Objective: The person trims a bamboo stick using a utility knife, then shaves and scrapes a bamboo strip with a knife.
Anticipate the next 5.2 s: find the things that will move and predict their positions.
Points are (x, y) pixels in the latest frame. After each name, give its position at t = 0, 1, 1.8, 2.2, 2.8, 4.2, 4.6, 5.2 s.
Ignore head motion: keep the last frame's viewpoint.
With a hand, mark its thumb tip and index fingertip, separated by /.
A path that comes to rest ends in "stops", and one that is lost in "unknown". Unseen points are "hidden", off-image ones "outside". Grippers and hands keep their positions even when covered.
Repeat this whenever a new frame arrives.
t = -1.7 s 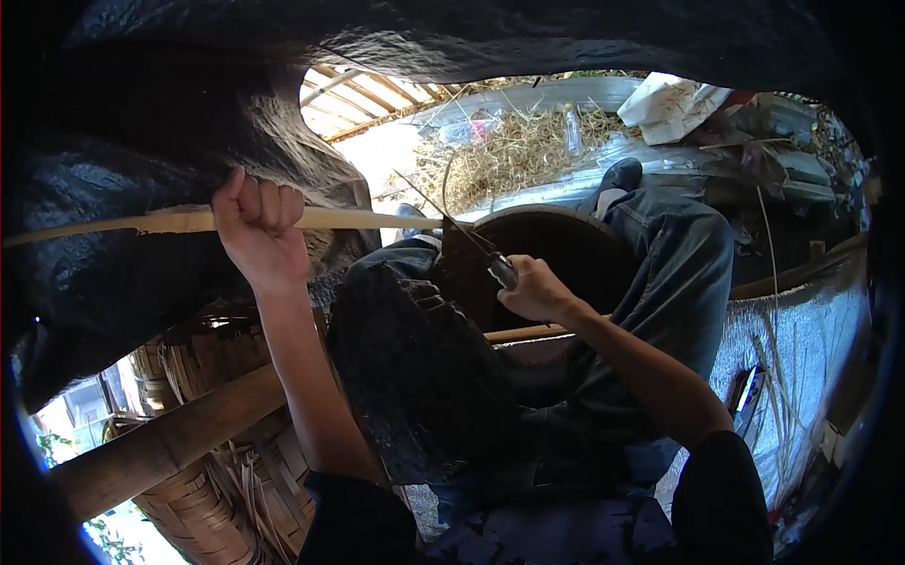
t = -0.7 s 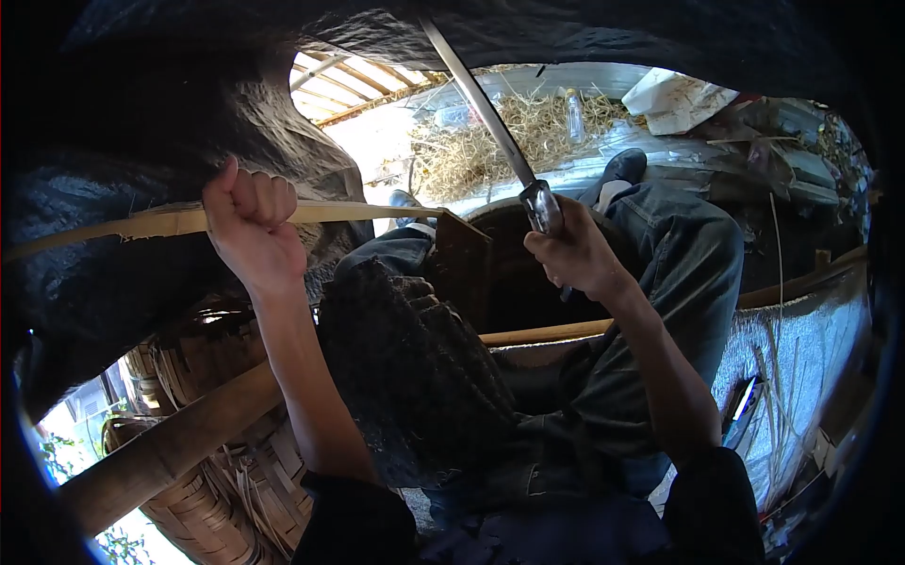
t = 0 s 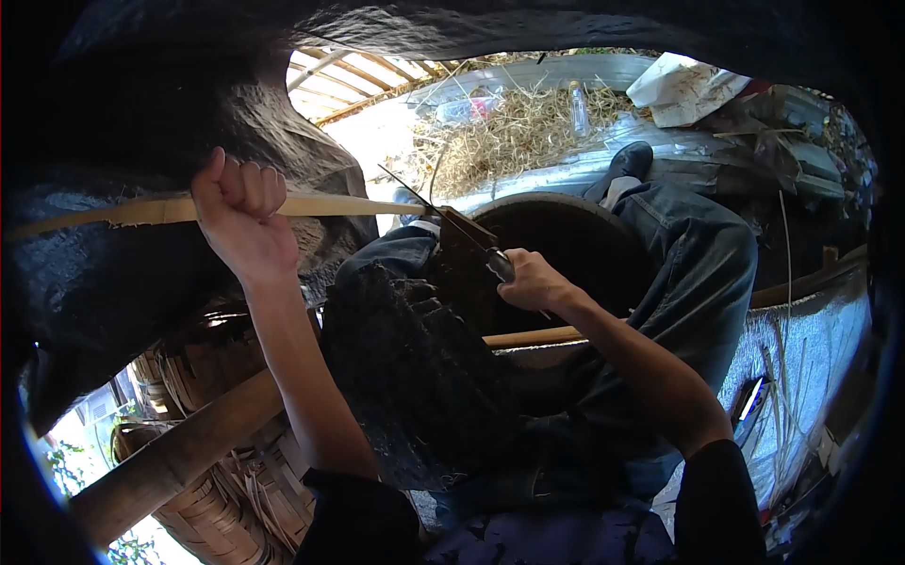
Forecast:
long tapered bamboo strip: (181, 209) (179, 240) (176, 270) (175, 274) (175, 260) (173, 264) (171, 257) (174, 250)
long-bladed knife: (460, 229) (418, 174) (399, 139) (410, 179) (371, 199) (409, 182) (423, 176) (363, 181)
left hand: (213, 150)/(225, 211) (196, 190)/(212, 243) (206, 228)/(218, 274) (203, 229)/(218, 276) (199, 216)/(215, 264) (189, 223)/(206, 270) (187, 217)/(204, 264) (198, 210)/(213, 258)
right hand: (506, 281)/(500, 268) (487, 252)/(484, 239) (466, 247)/(466, 241) (472, 265)/(475, 257) (454, 282)/(451, 269) (477, 262)/(482, 257) (487, 255)/(490, 249) (441, 280)/(445, 267)

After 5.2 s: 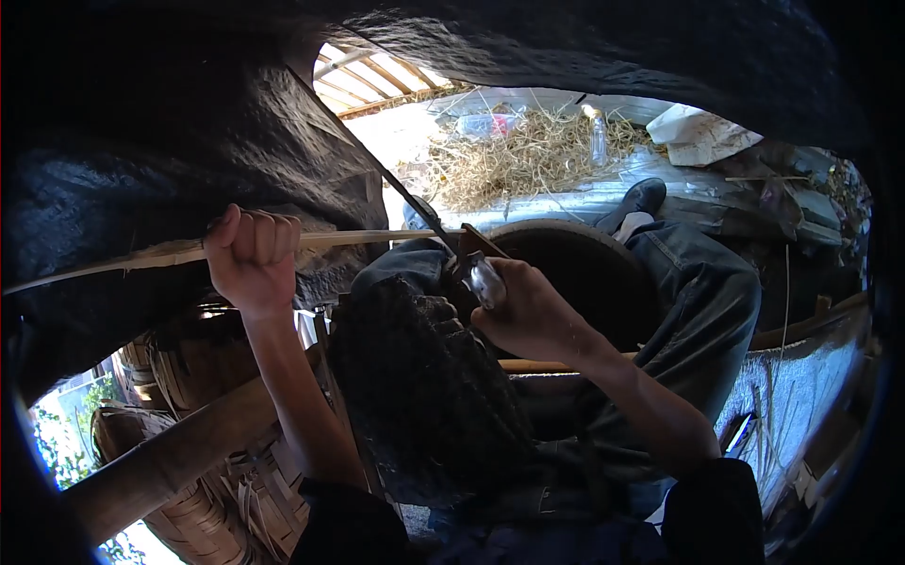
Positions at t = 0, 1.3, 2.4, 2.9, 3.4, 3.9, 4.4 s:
long tapered bamboo strip: (192, 250) (191, 274) (192, 274) (196, 265) (204, 299) (190, 267) (187, 284)
long-bladed knife: (407, 196) (433, 206) (436, 226) (478, 182) (496, 175) (473, 239) (467, 223)
left hand: (227, 207)/(236, 262) (216, 230)/(233, 279) (219, 230)/(235, 283) (230, 224)/(242, 281) (244, 251)/(255, 305) (216, 218)/(234, 272) (209, 230)/(230, 282)
right hand: (480, 308)/(483, 295) (495, 306)/(498, 296) (488, 308)/(491, 298) (535, 281)/(540, 273) (550, 283)/(554, 276) (508, 310)/(514, 305) (505, 300)/(510, 294)

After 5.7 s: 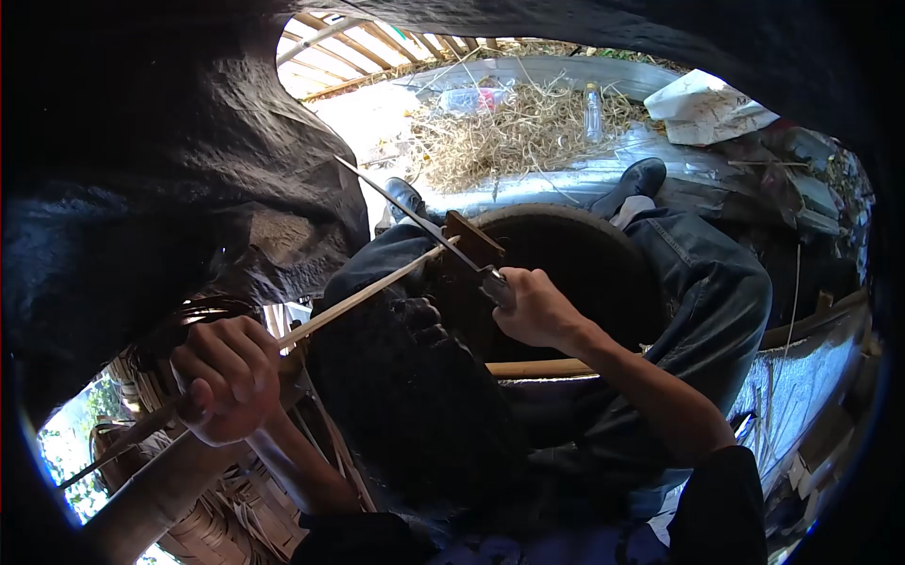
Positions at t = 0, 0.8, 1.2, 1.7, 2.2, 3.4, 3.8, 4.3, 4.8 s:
long tapered bamboo strip: (283, 342) (280, 341) (276, 338) (272, 335) (270, 334) hidden (268, 330) stops
long-bladed knife: (431, 230) (437, 242) (461, 231) (443, 208) (439, 241) (441, 228) (432, 232) (450, 239) (444, 237)
right hand: (503, 312)/(501, 301) (502, 308)/(500, 299) (522, 305)/(521, 299) (515, 294)/(515, 290) (508, 306)/(511, 297) (512, 300)/(510, 295) (503, 305)/(503, 297) (512, 297)/(512, 291) (515, 293)/(511, 287)

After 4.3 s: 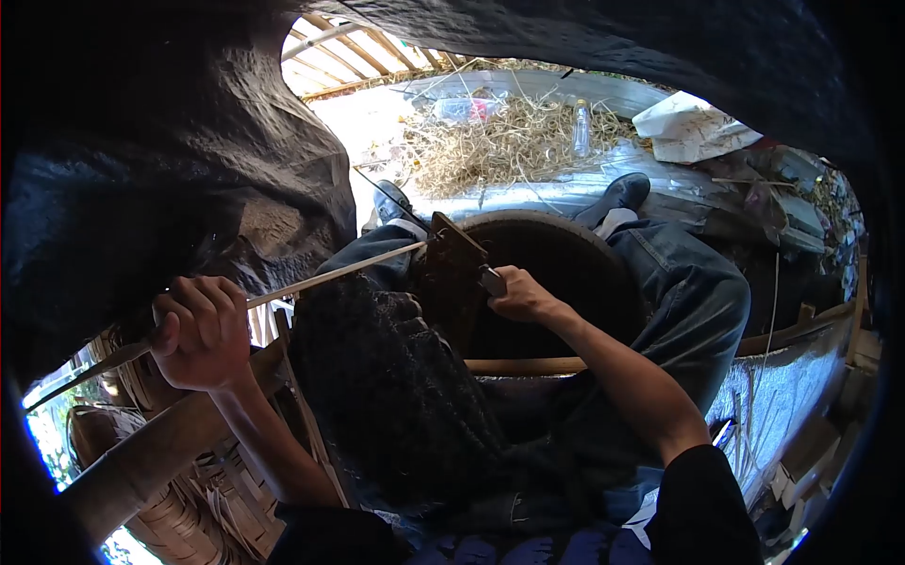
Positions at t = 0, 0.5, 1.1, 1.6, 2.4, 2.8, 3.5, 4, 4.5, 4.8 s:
long tapered bamboo strip: (254, 302) (255, 296) (145, 340) (127, 287) (149, 309) (147, 306) (133, 307) (152, 321) (149, 316) (147, 313)
long-bladed knife: (436, 237) (430, 235) (434, 209) (474, 178) (488, 246) (490, 229) (449, 243) (424, 240) (419, 213) (425, 243)
left hand: (169, 316)/(188, 350) (168, 313)/(187, 344) (170, 313)/(190, 345) (111, 293)/(167, 287) (156, 242)/(206, 286) (166, 236)/(209, 298) (159, 249)/(197, 299) (178, 250)/(213, 309) (171, 247)/(204, 301) unknown
right hand: (493, 296)/(493, 291) (497, 292)/(493, 286) (499, 288)/(494, 282) (525, 286)/(529, 270) (540, 337)/(548, 326) (541, 329)/(549, 318) (506, 353)/(509, 331) (466, 343)/(466, 326) (467, 321)/(468, 306) (462, 328)/(460, 310)

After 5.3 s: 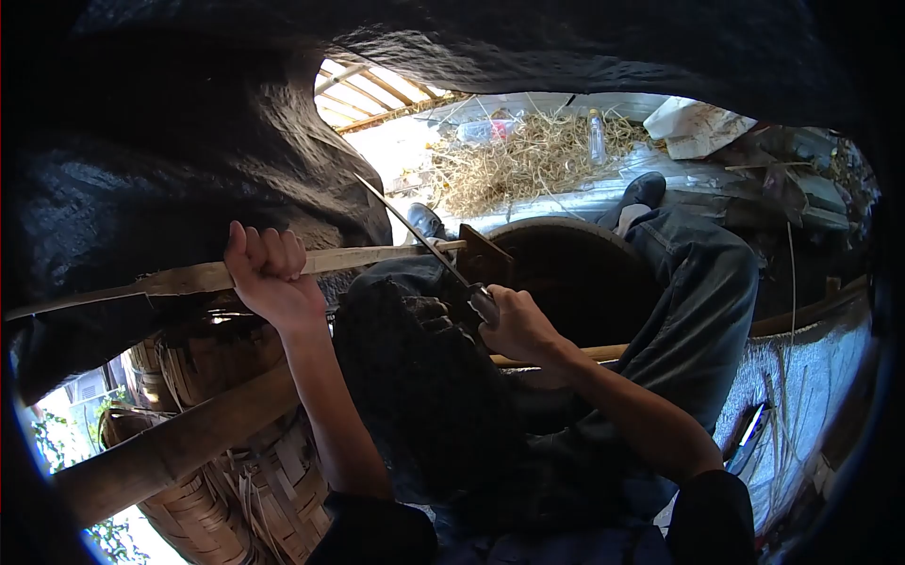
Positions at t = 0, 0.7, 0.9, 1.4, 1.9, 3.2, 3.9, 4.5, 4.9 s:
long tapered bamboo strip: (205, 278) (204, 271) (203, 270) (203, 269) (201, 269) (182, 249) (193, 301) (197, 289) (201, 273)
long-bladed knife: (436, 253) (418, 247) (453, 249) (472, 235) (477, 237) (471, 239) (381, 270) (375, 258) (380, 244)
left hand: (233, 223)/(254, 273) (232, 220)/(252, 270) (232, 219)/(252, 267) (231, 218)/(252, 265) (226, 222)/(246, 267) (188, 264)/(232, 236) (219, 298)/(249, 291) (227, 286)/(262, 279) (231, 270)/(268, 265)
right hand: (485, 324)/(484, 308) (482, 326)/(481, 313) (502, 303)/(505, 297) (525, 287)/(524, 283) (522, 291)/(521, 284) (526, 310)/(537, 290) (442, 368)/(455, 342) (439, 357)/(448, 321) (450, 346)/(459, 316)

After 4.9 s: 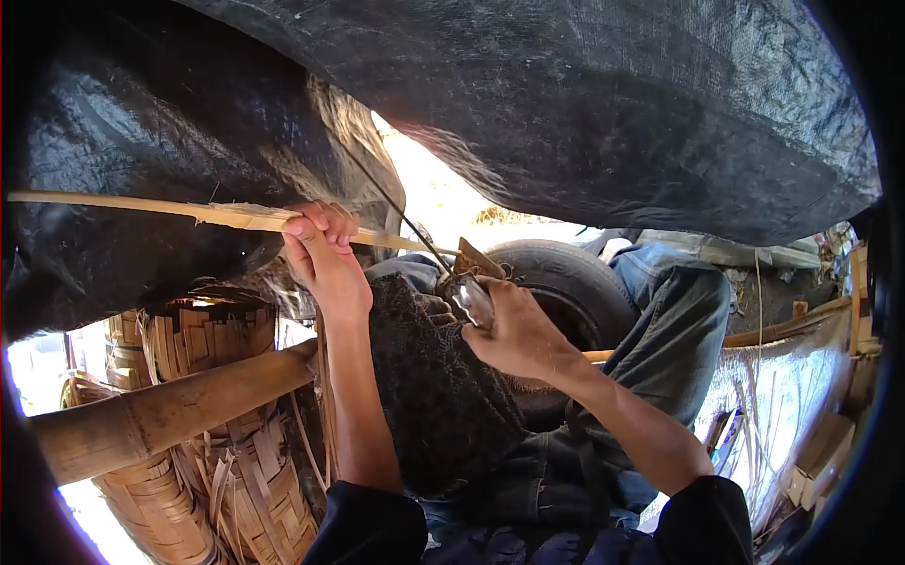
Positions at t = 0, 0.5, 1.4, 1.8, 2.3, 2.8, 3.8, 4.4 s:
long tapered bamboo strip: (254, 218) (253, 207) (265, 192) (264, 191) (264, 189) (271, 182) (265, 183) (257, 193)
long-bladed knife: (416, 230) (421, 226) (427, 229) (433, 214) (447, 214) (446, 216) (470, 247) (442, 215)
left hand: (291, 220)/(322, 225) (289, 212)/(322, 217) (295, 198)/(327, 205) unknown
right hand: (469, 326)/(477, 302) (470, 328)/(474, 317) (468, 322)/(474, 317) (476, 316)/(479, 306) (483, 311)/(485, 310) (478, 305)/(478, 303) (495, 318)/(497, 315) (480, 303)/(478, 302)

